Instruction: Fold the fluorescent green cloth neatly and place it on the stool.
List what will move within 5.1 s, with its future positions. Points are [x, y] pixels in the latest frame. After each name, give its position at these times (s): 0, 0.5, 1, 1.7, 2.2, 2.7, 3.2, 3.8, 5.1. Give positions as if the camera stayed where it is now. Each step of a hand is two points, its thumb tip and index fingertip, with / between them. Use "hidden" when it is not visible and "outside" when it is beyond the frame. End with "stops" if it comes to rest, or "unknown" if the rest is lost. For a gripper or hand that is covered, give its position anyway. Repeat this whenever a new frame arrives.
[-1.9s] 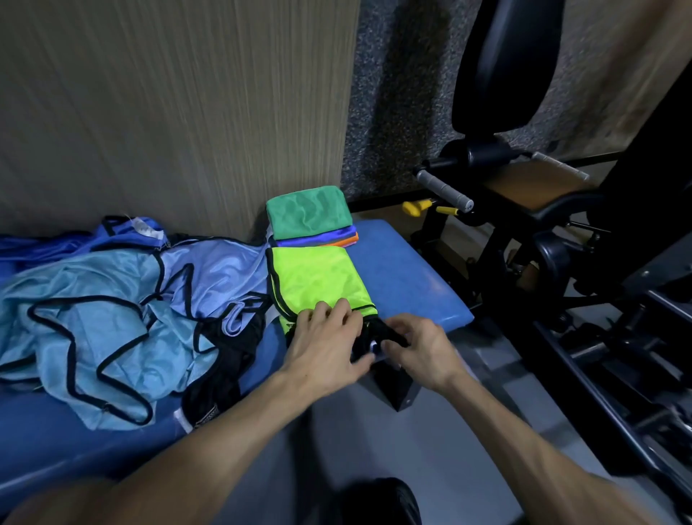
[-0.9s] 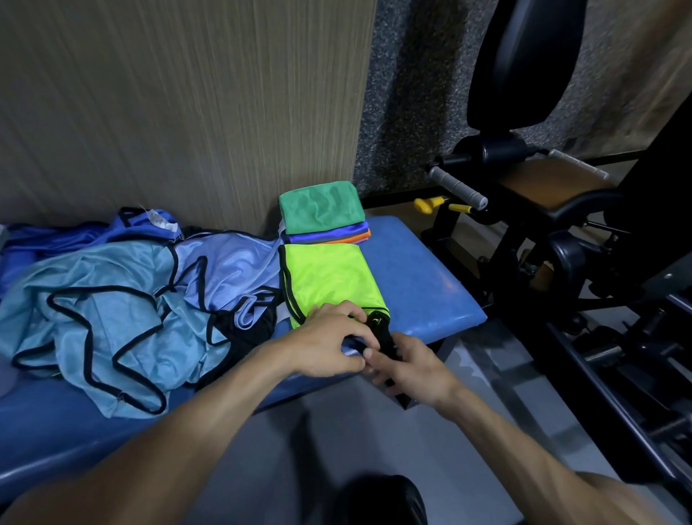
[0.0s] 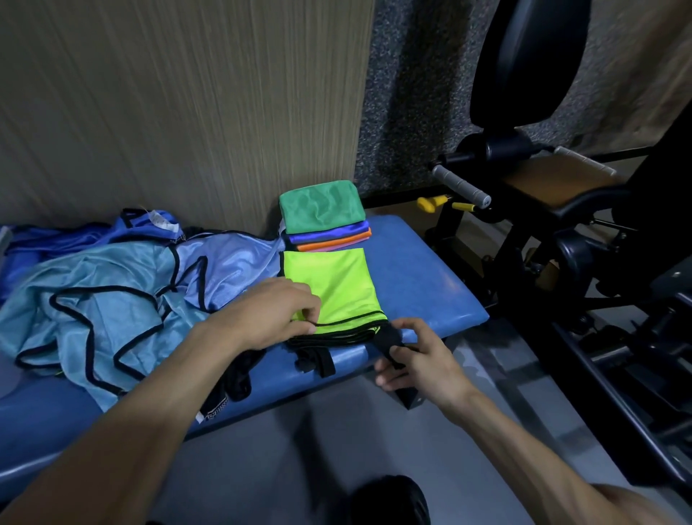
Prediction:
left hand: [317, 327]/[310, 324] [357, 343]/[367, 323] [355, 342]/[352, 343] [342, 330]/[355, 322] [308, 369]/[298, 352] [320, 370]/[307, 360] [318, 369]/[312, 371] [303, 378]/[330, 348] [305, 303]/[273, 329]
right hand: [394, 351]/[390, 330] [390, 360]/[389, 333] [363, 321]/[363, 319] [362, 312]/[369, 306] [341, 357]/[352, 306] [323, 364]/[348, 318] [326, 370]/[341, 314] [347, 377]/[339, 312] [362, 359]/[352, 302]

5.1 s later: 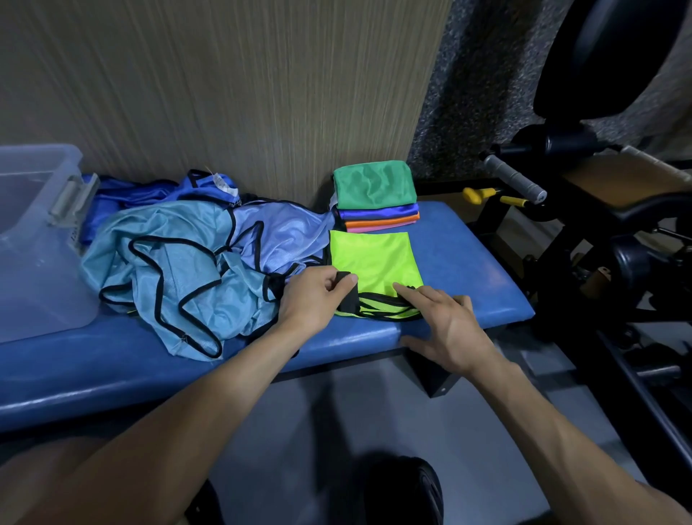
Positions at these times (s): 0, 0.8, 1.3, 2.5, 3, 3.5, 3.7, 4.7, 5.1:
fluorescent green vest: [375, 271] [379, 260] [398, 287] [389, 266] [390, 269] [381, 266] [380, 267] [396, 265] [393, 253]
left hand: [354, 276]/[323, 296] [362, 312]/[353, 289] [362, 289]/[336, 310] [350, 262]/[328, 287] [352, 263]/[332, 292] [350, 260]/[334, 287] [348, 259]/[333, 287] [376, 258]/[368, 271] [378, 253]/[376, 248]
right hand: [403, 336]/[399, 281] [415, 314]/[403, 280] [433, 298]/[433, 301] [415, 259]/[426, 266] [428, 270]/[422, 269] [419, 259]/[413, 272] [423, 262]/[424, 281] [422, 252]/[436, 270] [414, 244]/[416, 258]

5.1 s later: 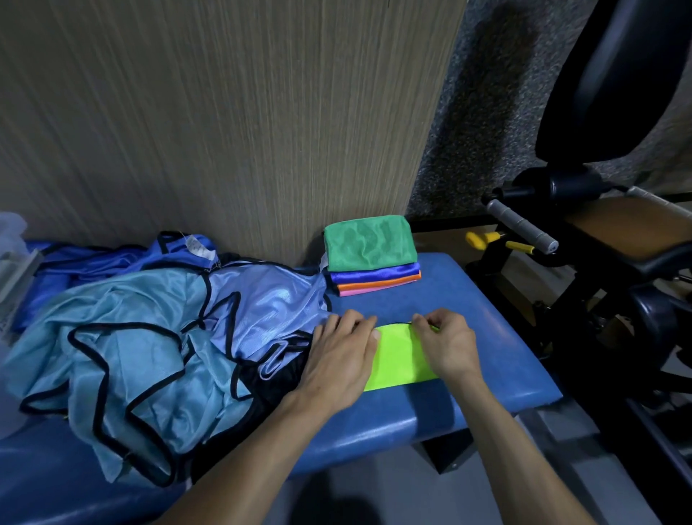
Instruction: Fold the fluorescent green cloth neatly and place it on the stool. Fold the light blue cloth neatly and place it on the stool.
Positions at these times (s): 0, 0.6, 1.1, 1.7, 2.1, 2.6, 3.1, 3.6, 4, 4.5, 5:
fluorescent green vest: [394, 355] [391, 303] [387, 303] [401, 307] stops
light blue satin vest: [266, 310] [266, 310] [266, 310] [262, 306] [157, 243] [235, 366] [237, 388] [223, 411] [222, 416] [210, 410] [255, 413]
left hand: [376, 331]/[373, 318] [386, 323]/[389, 292] [382, 328]/[384, 298] [217, 303]/[214, 308] [78, 223]/[85, 233] [100, 255]/[128, 242] [141, 298]/[126, 268] [193, 389]/[136, 390] [178, 413]/[131, 408] [140, 431]/[106, 426] [258, 329]/[239, 322]
right hand: [417, 313]/[420, 329] [413, 276]/[423, 270] [402, 295]/[409, 294] [284, 359]/[292, 300] [196, 360]/[276, 246] [312, 287]/[302, 278] [276, 355]/[283, 333] [240, 338]/[251, 328] [189, 328]/[215, 341] [238, 381]/[239, 378] [275, 435]/[298, 428]

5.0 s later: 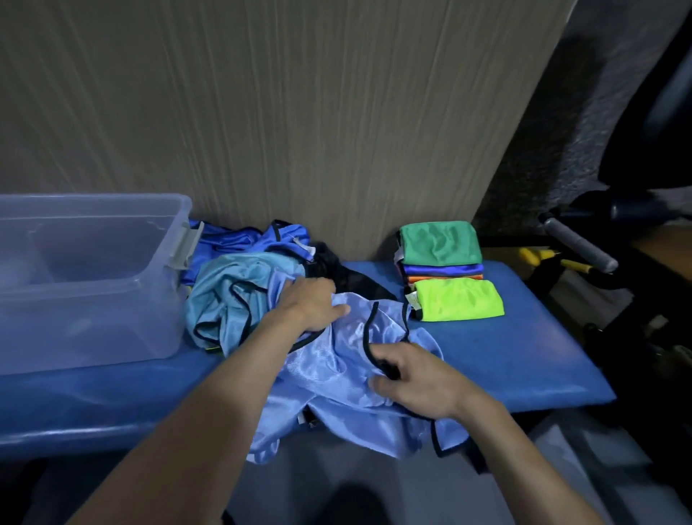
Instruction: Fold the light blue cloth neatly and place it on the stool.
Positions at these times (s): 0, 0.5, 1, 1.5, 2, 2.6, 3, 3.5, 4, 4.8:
light blue satin vest: [346, 368] [344, 358] [374, 320] [345, 289] [363, 311] [371, 321] [287, 329] [336, 279] [315, 284] [321, 346]
left hand: [349, 303]/[331, 297] [356, 260]/[354, 266] [389, 136]/[400, 106] outside [304, 349]/[272, 287] [55, 20]/outside unknown
right hand: [373, 379]/[395, 373] [381, 310]/[393, 282] [404, 59]/[403, 80] outside outside outside outside [312, 345]/[329, 288] [360, 302]/[362, 314] [396, 315]/[399, 319]

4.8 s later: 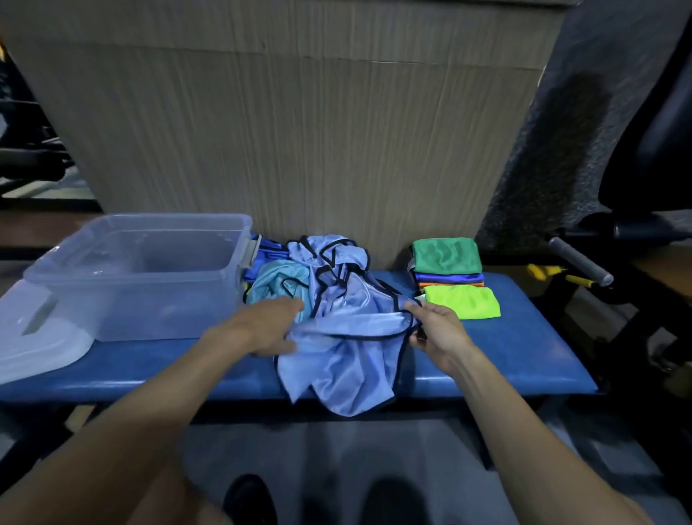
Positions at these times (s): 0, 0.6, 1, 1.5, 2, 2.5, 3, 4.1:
light blue satin vest: [346, 330] [349, 332] [330, 321] [316, 307] [310, 290] [318, 250] [322, 204] [303, 252]
left hand: [294, 336]/[298, 308] [347, 273]/[325, 295] [351, 231]/[357, 236] [332, 215]/[346, 217] [303, 219]/[320, 220] [277, 265]/[234, 275] [169, 162]/[170, 188] [124, 62]/[113, 39]
right hand: [404, 305]/[406, 308] [376, 275]/[378, 286] [371, 266]/[355, 247] [333, 211]/[352, 220] [324, 175]/[344, 184] [399, 82]/[405, 101] [489, 13]/[486, 45] [467, 120]/[474, 101]

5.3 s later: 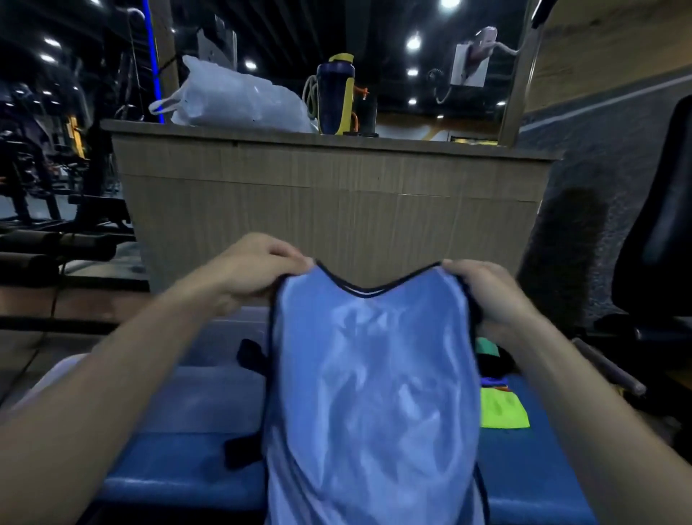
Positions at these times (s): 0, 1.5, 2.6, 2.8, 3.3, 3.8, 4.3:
light blue satin vest: [373, 401] [444, 398] [443, 409] [444, 408] [434, 423] [374, 428] [443, 446]
left hand: [311, 268]/[308, 277] [362, 344]/[369, 320] [404, 381]/[400, 354] [398, 367]/[390, 339] [385, 342]/[375, 328] [420, 251]/[385, 273] [438, 300]/[410, 286]
right hand: [436, 264]/[432, 273] [447, 281]/[429, 289] [455, 271]/[437, 277] [459, 269]/[442, 276] [484, 309]/[469, 301] [470, 319]/[464, 326] [518, 341]/[525, 347]

